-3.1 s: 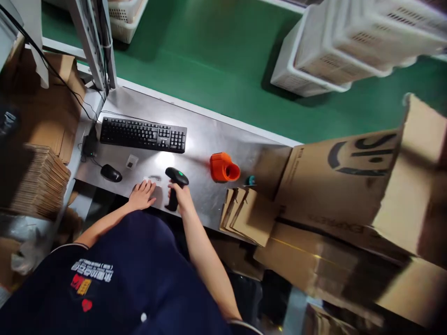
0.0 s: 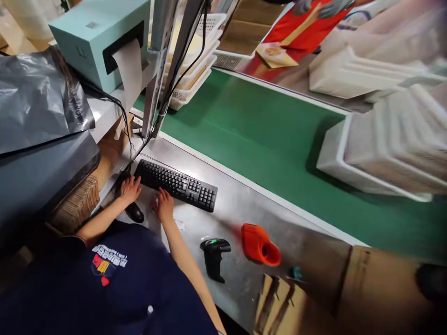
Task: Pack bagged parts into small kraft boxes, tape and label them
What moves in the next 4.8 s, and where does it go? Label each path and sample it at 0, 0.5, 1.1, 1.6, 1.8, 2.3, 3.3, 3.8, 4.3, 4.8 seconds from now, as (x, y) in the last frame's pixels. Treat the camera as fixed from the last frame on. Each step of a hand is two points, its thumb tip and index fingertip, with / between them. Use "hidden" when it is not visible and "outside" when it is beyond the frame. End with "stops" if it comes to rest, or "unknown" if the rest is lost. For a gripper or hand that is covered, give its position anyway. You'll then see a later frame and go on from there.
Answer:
left hand: (139, 189)/(139, 178) (138, 183)/(139, 178) (137, 183)/(138, 176) (137, 183)/(142, 179) (137, 185)/(142, 179) (136, 183)/(139, 176) (138, 182)/(139, 174) (158, 208)/(165, 203) (157, 228)/(153, 225) (172, 247)/(175, 230)
right hand: (155, 201)/(154, 195) (144, 189)/(143, 185) (163, 200)/(164, 193) (182, 192)/(181, 184) (181, 189)/(181, 182) (181, 191)/(181, 185) (171, 187)/(174, 183) unknown

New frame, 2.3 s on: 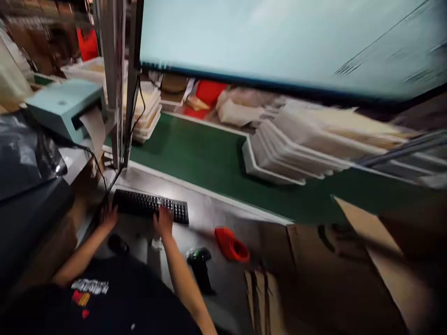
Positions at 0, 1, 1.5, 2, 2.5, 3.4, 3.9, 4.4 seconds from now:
left hand: (113, 216)/(116, 208) (115, 215)/(116, 205) (139, 238)/(145, 231) (141, 262)/(137, 260) (159, 281)/(159, 259) (156, 269)/(158, 251) stops
right hand: (156, 215)/(156, 209) (147, 213)/(149, 208) unknown

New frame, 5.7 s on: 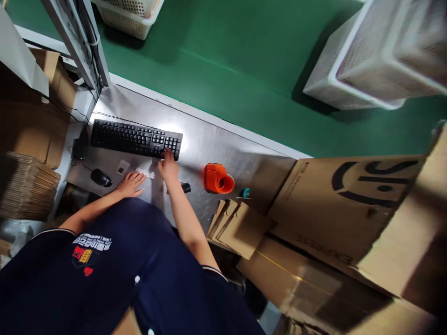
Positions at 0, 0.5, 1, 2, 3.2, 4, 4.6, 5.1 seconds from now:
right hand: (162, 162)/(160, 155) (162, 169)/(160, 162) (168, 162)/(167, 154) (169, 164)/(168, 156) (164, 161)/(165, 148) (173, 161)/(182, 150) (166, 158)/(168, 146) unknown

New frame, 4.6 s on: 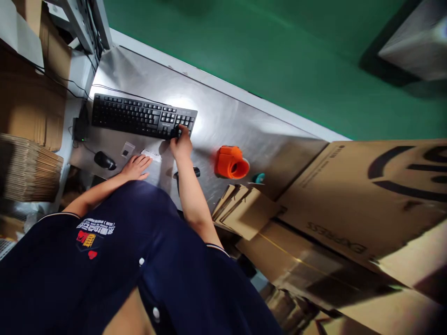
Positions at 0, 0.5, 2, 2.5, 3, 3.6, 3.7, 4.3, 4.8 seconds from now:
small parts bag with white barcode label: (152, 156) (152, 156) (152, 156) (152, 156) (149, 158) (146, 159) (149, 165) (170, 174) (168, 166)

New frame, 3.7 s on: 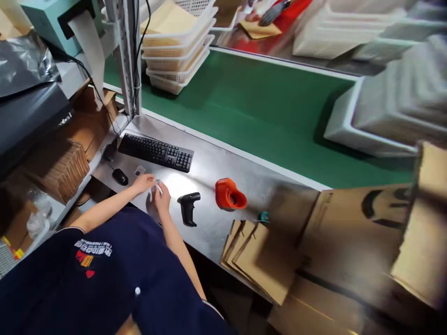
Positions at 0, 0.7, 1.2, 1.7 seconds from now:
small parts bag with white barcode label: (157, 185) (175, 188) stops
left hand: (154, 183)/(155, 179) (173, 189)/(169, 190) (178, 186)/(174, 184) (176, 182)/(170, 184)
right hand: (158, 188)/(157, 184) (178, 185)/(180, 186) unknown

